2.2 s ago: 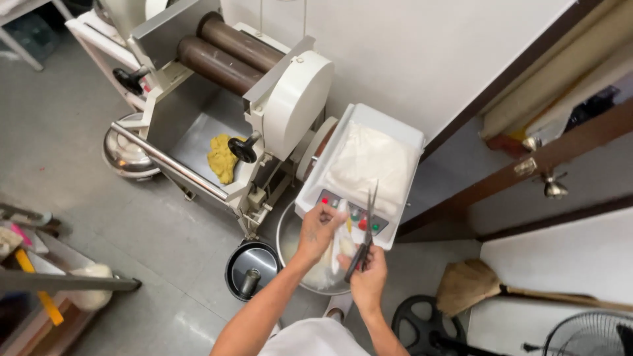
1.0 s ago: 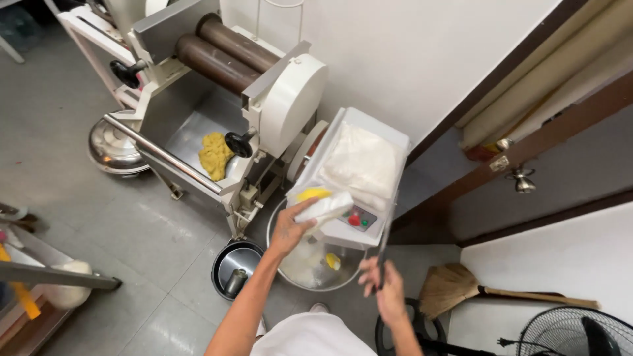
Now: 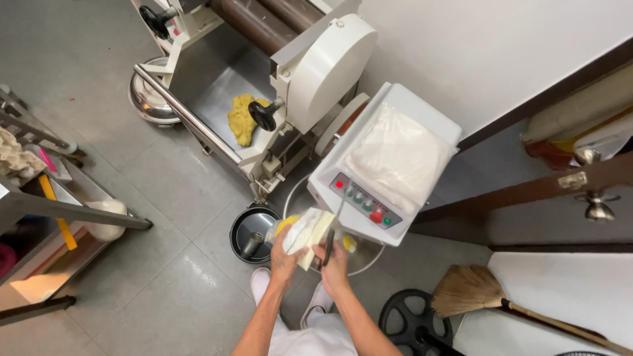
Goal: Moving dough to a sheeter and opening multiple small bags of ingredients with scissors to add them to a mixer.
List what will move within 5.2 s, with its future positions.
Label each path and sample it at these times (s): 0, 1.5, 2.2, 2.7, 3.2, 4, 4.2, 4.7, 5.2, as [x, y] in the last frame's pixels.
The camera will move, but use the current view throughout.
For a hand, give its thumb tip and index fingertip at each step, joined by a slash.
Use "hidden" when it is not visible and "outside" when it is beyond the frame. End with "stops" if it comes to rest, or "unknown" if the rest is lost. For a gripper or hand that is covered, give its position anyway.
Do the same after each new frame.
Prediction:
black and red handled scissors: [334, 227] [326, 249] [329, 247] [340, 250] [333, 230] [325, 229] stops
clear plastic bag of yellow and white fat: [304, 233] [314, 225] [311, 225] [310, 222] [313, 224] stops
left hand: [312, 249]/[292, 225] [309, 236]/[311, 214] [309, 236]/[312, 214] [309, 233]/[313, 213] [305, 233]/[313, 223] [301, 228]/[308, 220] [302, 224]/[304, 223] [304, 223]/[308, 214] [308, 223]/[312, 213]
right hand: [312, 247]/[319, 241] [330, 251]/[323, 262] [333, 253]/[327, 261] [341, 258]/[341, 266] [346, 246]/[349, 248] [337, 234]/[341, 232] stops

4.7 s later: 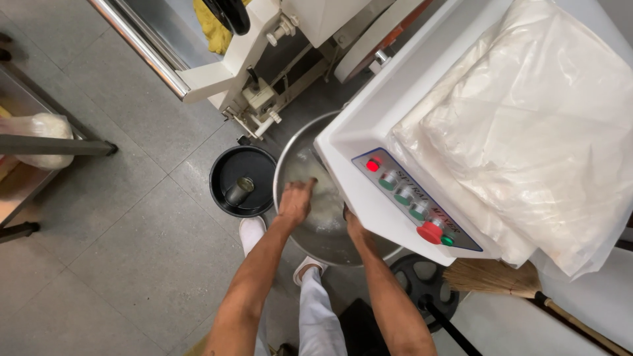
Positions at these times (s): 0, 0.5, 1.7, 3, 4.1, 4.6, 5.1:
black and red handled scissors: [336, 197] [334, 194] [340, 204] [337, 232] [356, 231] [355, 236] [351, 234]
left hand: [305, 195]/[313, 182] [312, 196]/[318, 180] [318, 191]/[316, 187] [332, 204]/[322, 194] [312, 195]/[293, 191] [317, 197]/[310, 204] [309, 195]/[316, 198]
right hand: [351, 209]/[355, 208] [349, 208]/[357, 205] [354, 211]/[359, 207] [336, 221]/[324, 229] [361, 222]/[355, 224] [354, 223]/[354, 226] [353, 215]/[349, 218]

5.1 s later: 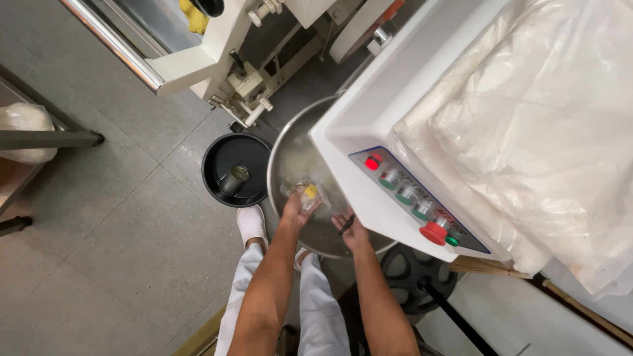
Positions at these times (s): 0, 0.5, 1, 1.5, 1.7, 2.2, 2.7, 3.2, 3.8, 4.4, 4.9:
black and red handled scissors: [347, 223] [353, 222] [349, 222] [348, 219] [350, 220] [348, 222] [330, 248] [314, 243] outside hidden hidden
clear plastic bag of yellow and white fat: [310, 196] [315, 204] [316, 201] [315, 207] [317, 206] [298, 195] [284, 226] [232, 286] outside hidden hidden
left hand: [303, 185]/[310, 187] [311, 193]/[300, 197] [307, 193]/[306, 195] [319, 199]/[310, 198] [305, 201]/[300, 198] [302, 193]/[289, 189] [289, 234]/[276, 213] [212, 296]/[228, 257] [218, 344]/[270, 300] unknown
right hand: [349, 204]/[345, 207] [357, 205]/[352, 207] [354, 208]/[348, 210] [350, 214]/[342, 215] [352, 214]/[347, 214] [354, 219]/[350, 218] [295, 278]/[314, 266] [253, 285]/[285, 272] outside unknown

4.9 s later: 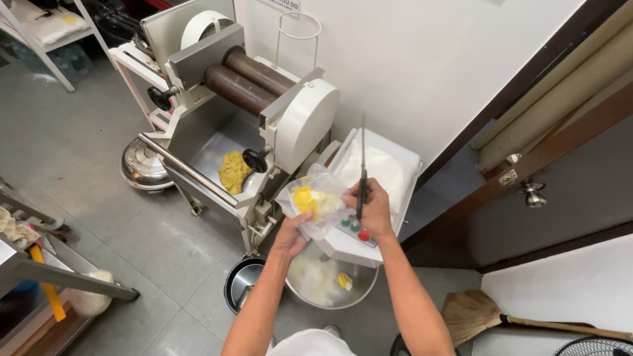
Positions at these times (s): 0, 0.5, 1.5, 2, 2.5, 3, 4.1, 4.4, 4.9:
black and red handled scissors: [363, 174] [383, 159] [356, 255] [362, 262] [357, 259] [358, 255] [360, 247] [356, 248] [367, 260]
clear plastic bag of yellow and white fat: [315, 201] [319, 195] [328, 181] [327, 178] [321, 178] [323, 177] [328, 191] [326, 192] [314, 195]
left hand: [318, 211]/[314, 191] [322, 203]/[314, 187] [327, 191]/[325, 183] [325, 187]/[325, 183] [320, 186]/[318, 179] [323, 185]/[318, 175] [330, 200]/[322, 190] [327, 201]/[319, 192] [312, 202]/[309, 192]
right hand: [340, 198]/[353, 189] [358, 184]/[368, 173] [354, 281]/[346, 272] [371, 286]/[350, 283] [366, 281]/[347, 283] [371, 278]/[350, 281] [365, 263]/[348, 268] [362, 267]/[345, 271] [376, 279]/[358, 284]

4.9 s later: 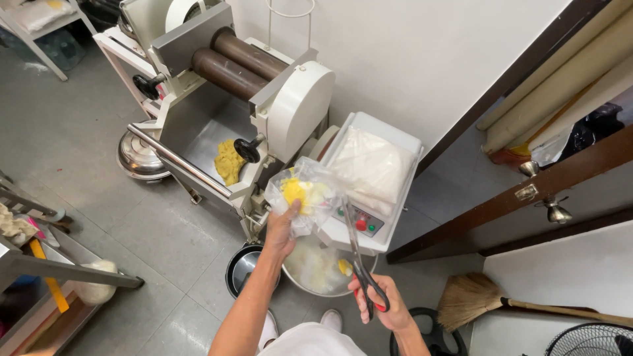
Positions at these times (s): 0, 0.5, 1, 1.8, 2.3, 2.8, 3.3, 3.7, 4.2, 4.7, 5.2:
black and red handled scissors: [358, 263] [357, 272] [354, 268] [354, 270] [397, 212] [379, 210] [396, 204] [397, 213] [374, 288] [372, 279] [363, 272]
clear plastic bag of yellow and white fat: [302, 195] [303, 191] [308, 197] [304, 202] [322, 213] [330, 211] [332, 211] [334, 214] [320, 203] [324, 208] [317, 212]
left hand: [299, 202]/[297, 190] [299, 197]/[299, 183] [302, 200]/[306, 192] [299, 205]/[299, 193] [317, 210]/[316, 201] [323, 204]/[325, 202] [328, 205]/[324, 201] [327, 207]/[334, 205] [308, 202]/[318, 195] [314, 208]/[320, 197] [308, 214]/[313, 203]
right hand: [366, 284]/[348, 288] [369, 296]/[351, 300] [367, 294]/[349, 299] [371, 295]/[351, 303] [358, 237]/[368, 231] [351, 235]/[366, 224] [354, 232]/[371, 224] [360, 230]/[375, 225] [390, 318]/[362, 310] [392, 305]/[366, 307] [382, 292]/[357, 299]

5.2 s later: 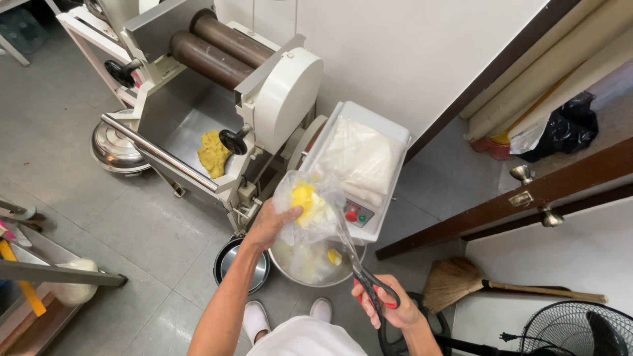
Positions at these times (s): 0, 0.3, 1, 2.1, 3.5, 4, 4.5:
black and red handled scissors: [358, 267] [352, 269] [356, 281] [354, 275] [366, 260] [350, 260] [353, 260]
clear plastic bag of yellow and white fat: [311, 207] [305, 209] [301, 212] [314, 239] [325, 271] [336, 258] [341, 261]
left hand: [302, 210]/[305, 198] [297, 213]/[301, 202] [292, 215]/[296, 204] [305, 239]/[312, 229] [318, 272]/[327, 274] [313, 266]/[319, 277] [336, 267]/[333, 268]
right hand: [377, 286]/[353, 293] [369, 288]/[347, 295] [369, 303]/[352, 308] [366, 294]/[349, 300] [341, 268]/[350, 266] [342, 255]/[343, 249] [349, 252]/[352, 252]

